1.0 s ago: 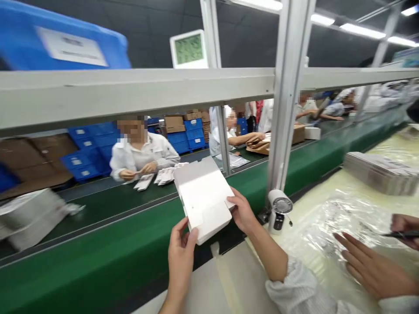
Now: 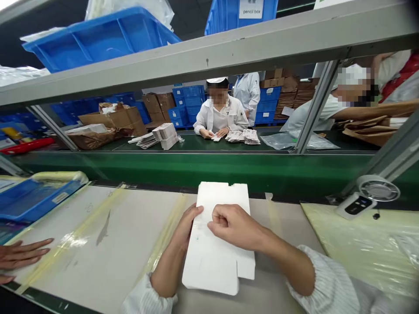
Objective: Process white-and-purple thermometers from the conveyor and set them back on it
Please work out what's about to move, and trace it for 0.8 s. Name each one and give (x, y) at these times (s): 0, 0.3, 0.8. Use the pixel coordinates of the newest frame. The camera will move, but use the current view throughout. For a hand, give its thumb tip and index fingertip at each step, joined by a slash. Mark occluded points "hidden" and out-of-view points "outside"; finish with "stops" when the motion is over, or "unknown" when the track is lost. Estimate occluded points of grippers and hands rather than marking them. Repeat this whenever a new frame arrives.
stack of flat white cartons: (218, 237) (216, 252) (183, 306)
left hand: (206, 204)/(210, 200) (196, 213)/(189, 205) (183, 304)/(212, 284)
right hand: (210, 227)/(215, 229) (201, 247)/(221, 248) outside

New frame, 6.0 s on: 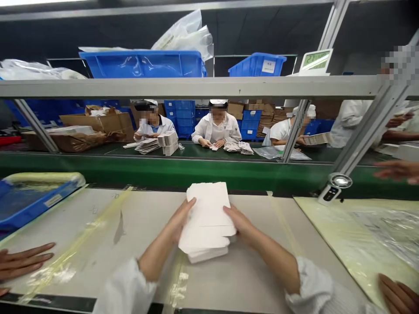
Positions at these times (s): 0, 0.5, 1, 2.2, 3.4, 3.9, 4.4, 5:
stack of flat white cartons: (208, 220) (204, 207) (200, 192) stops
white folding carton: hidden hidden (302, 203) (285, 170) (298, 170) (295, 154) (299, 163) (304, 177)
right hand: (221, 201)/(219, 197) (229, 203)/(229, 204) (382, 209)/(296, 180) (290, 175)/(291, 174) (318, 171)/(300, 149) (302, 163)/(303, 167) (297, 172)/(294, 159) (314, 169)/(312, 188)

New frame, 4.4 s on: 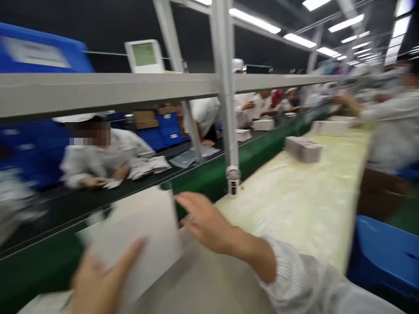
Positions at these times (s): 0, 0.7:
white folding carton: (166, 225) (168, 262)
right hand: (175, 232)/(163, 215) (166, 255)/(184, 273)

